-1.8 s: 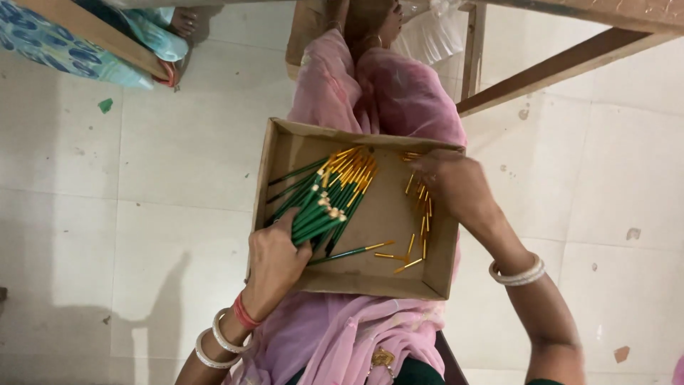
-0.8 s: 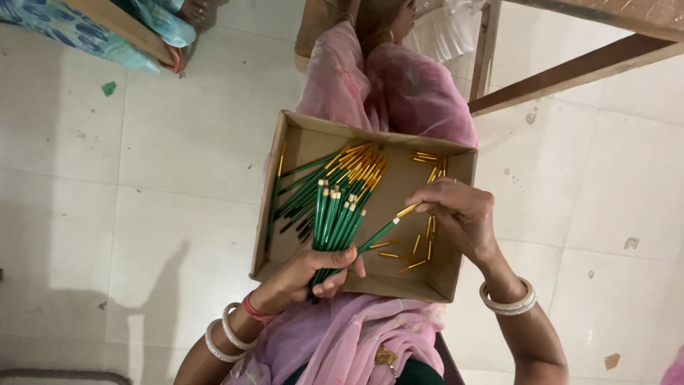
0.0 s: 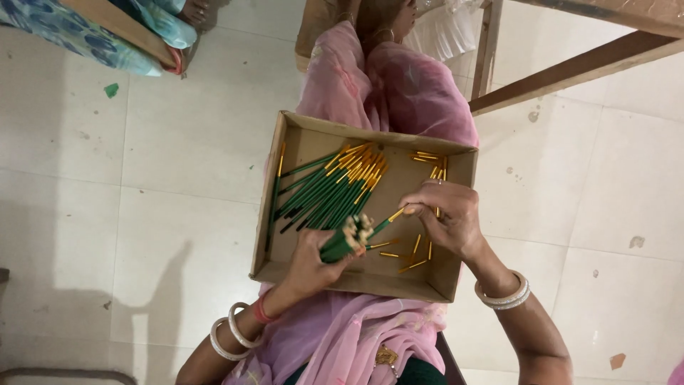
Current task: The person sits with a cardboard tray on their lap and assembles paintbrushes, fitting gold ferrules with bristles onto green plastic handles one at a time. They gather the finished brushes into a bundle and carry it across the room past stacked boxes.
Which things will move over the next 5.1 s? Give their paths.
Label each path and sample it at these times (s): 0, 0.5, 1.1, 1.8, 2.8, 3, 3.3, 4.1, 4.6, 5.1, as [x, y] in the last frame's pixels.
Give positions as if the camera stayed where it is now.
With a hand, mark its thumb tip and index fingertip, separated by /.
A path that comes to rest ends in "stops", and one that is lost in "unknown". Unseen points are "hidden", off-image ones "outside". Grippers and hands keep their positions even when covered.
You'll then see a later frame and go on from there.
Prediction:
bundle of green brush handles: [342, 242] [317, 226] [350, 240] [346, 229] [300, 211] [300, 207] [331, 225] [338, 227] stops
gold ferrule with bristles: hidden hidden hidden hidden hidden hidden [427, 190] [416, 192] [413, 192] [402, 191]
left hand: [360, 253]/[360, 244] [315, 228]/[316, 206] [367, 259]/[372, 251] [366, 248]/[371, 251] [311, 214]/[314, 203] [327, 220]/[338, 228] [353, 240]/[362, 251] [353, 241]/[365, 257] [354, 239]/[364, 255] [358, 239]/[363, 249]
right hand: [407, 204]/[405, 203] [413, 186]/[408, 156] [439, 203]/[441, 202] [423, 187]/[424, 178] [435, 206]/[436, 201] [426, 205]/[424, 194] [430, 188]/[428, 175] [422, 187]/[423, 179] [419, 187]/[422, 180] [407, 191]/[405, 185]

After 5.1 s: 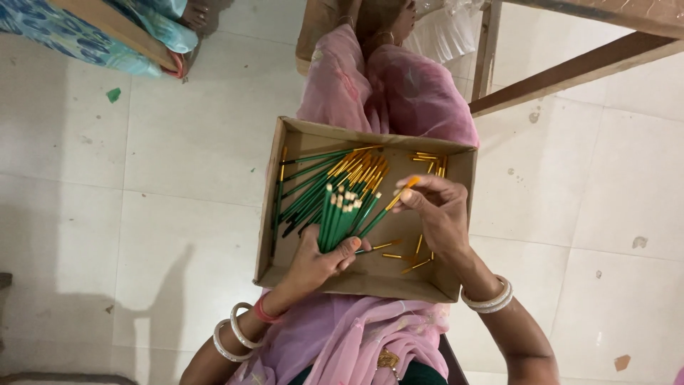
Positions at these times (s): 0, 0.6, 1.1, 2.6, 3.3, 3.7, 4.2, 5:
bundle of green brush handles: [338, 225] [318, 217] [319, 222] [312, 207] [351, 235] [354, 236] [352, 222] [337, 205]
gold ferrule with bristles: hidden hidden hidden hidden [431, 204] [414, 206] hidden hidden
left hand: [358, 240]/[363, 250] [303, 238]/[302, 206] [341, 234]/[349, 252] [336, 220]/[341, 225] [369, 249]/[375, 255] [373, 252]/[379, 262] [340, 239]/[338, 207] [357, 217]/[361, 220]
right hand: [406, 192]/[405, 186] [441, 181]/[440, 179] [417, 195]/[414, 181] [431, 250]/[422, 243] [425, 213]/[424, 203] [415, 210]/[414, 201] [426, 193]/[427, 172] [422, 194]/[427, 195]

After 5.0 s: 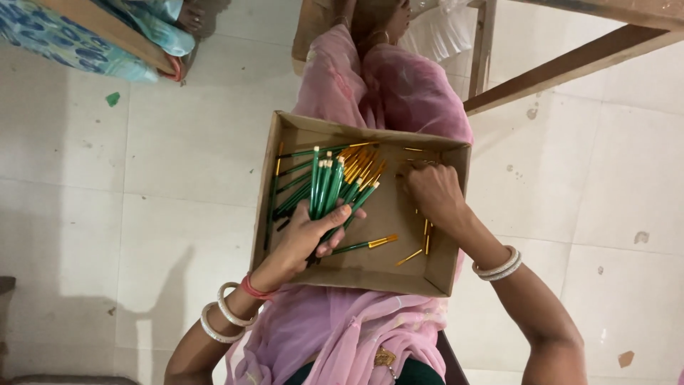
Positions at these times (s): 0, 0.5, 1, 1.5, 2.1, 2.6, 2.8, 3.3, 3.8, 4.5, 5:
bundle of green brush handles: [327, 197] [334, 204] [338, 203] [338, 205] [343, 211] [327, 207] [328, 211] [339, 217] [345, 231] [343, 217] [339, 219]
gold ferrule with bristles: hidden [415, 183] [406, 193] [405, 197] hidden hidden hidden hidden hidden hidden hidden
gold ferrule with bristles: hidden hidden hidden hidden hidden hidden hidden [406, 198] [388, 199] hidden hidden
left hand: [346, 208]/[352, 212] [355, 216]/[353, 223] [356, 218]/[365, 230] [354, 221]/[365, 234] [330, 225]/[330, 201] [350, 217]/[351, 229] [352, 223]/[353, 240] [359, 230]/[358, 254] [344, 242]/[345, 220] [357, 228]/[368, 231] [355, 232]/[362, 233]
right hand: [415, 187]/[420, 188] [413, 189]/[410, 181] [409, 191]/[409, 181] [409, 195]/[407, 187] [422, 152]/[416, 146] [419, 166]/[417, 164] [405, 181]/[409, 174] [418, 194]/[414, 186] [395, 197]/[396, 189] [409, 201]/[407, 189] [412, 197]/[412, 191]

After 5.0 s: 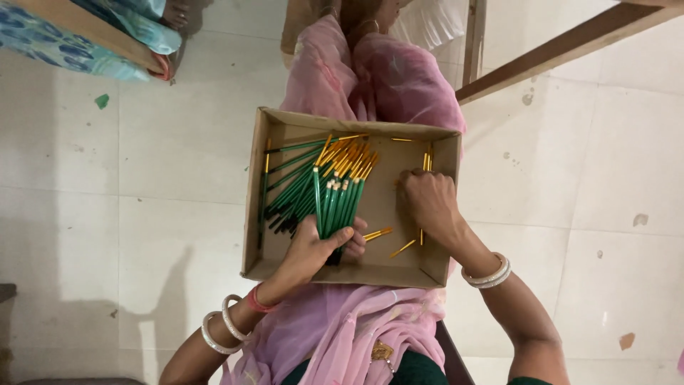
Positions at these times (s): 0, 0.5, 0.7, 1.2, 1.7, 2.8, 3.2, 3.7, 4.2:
bundle of green brush handles: [335, 214] [340, 219] [341, 220] [341, 223] [316, 203] [309, 203] [309, 210] [318, 210] [332, 215]
gold ferrule with bristles: hidden [410, 174] [405, 181] [394, 193] hidden hidden hidden hidden hidden
gold ferrule with bristles: hidden hidden hidden hidden hidden [398, 179] [384, 179] [393, 190] hidden
left hand: [352, 227]/[359, 228] [354, 233]/[364, 250] [352, 238]/[361, 254] [340, 235]/[344, 223] [319, 215]/[328, 203] [331, 217]/[339, 221] [327, 226]/[334, 227] [336, 228]/[344, 227] [312, 231]/[318, 205]
right hand: [409, 189]/[408, 183] [415, 174]/[409, 167] [412, 178]/[406, 171] [400, 189]/[395, 185] [416, 218]/[416, 206] [413, 181]/[404, 167] [390, 185]/[391, 173] [398, 183]/[396, 179] [383, 186]/[381, 175]

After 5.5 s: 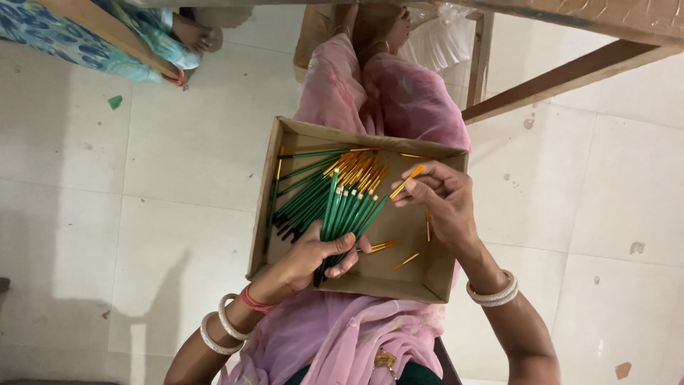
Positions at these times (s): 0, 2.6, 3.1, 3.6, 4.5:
bundle of green brush handles: [342, 221] hidden hidden [321, 256] [357, 254]
gold ferrule with bristles: hidden hidden hidden [394, 222] [411, 239]
right hand: [411, 182]/[406, 175] [408, 199]/[407, 190] [258, 214]/[261, 204] [398, 217]/[392, 208] [416, 235]/[418, 234]

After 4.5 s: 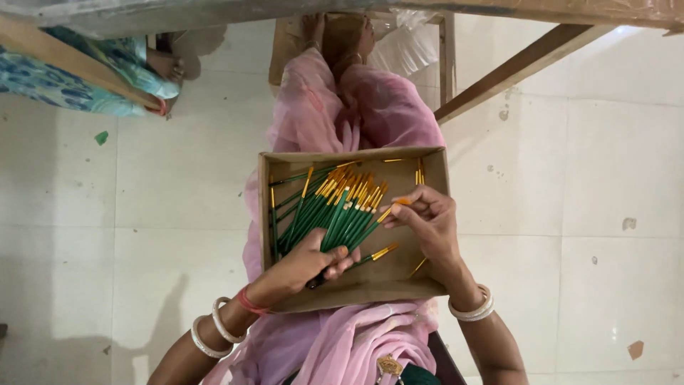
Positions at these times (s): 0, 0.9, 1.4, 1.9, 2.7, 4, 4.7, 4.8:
bundle of green brush handles: [342, 232] [334, 229] [336, 205] [333, 207] [339, 246] [318, 221] [335, 245] [335, 241]
left hand: [344, 251]/[352, 255] [311, 247]/[310, 239] [333, 232]/[335, 227] [344, 230]/[349, 233] [347, 263]/[352, 275] [321, 237]/[322, 233] [336, 255]/[345, 263] [335, 251]/[343, 259]
right hand: [397, 205]/[398, 204] [388, 196]/[375, 184] unknown

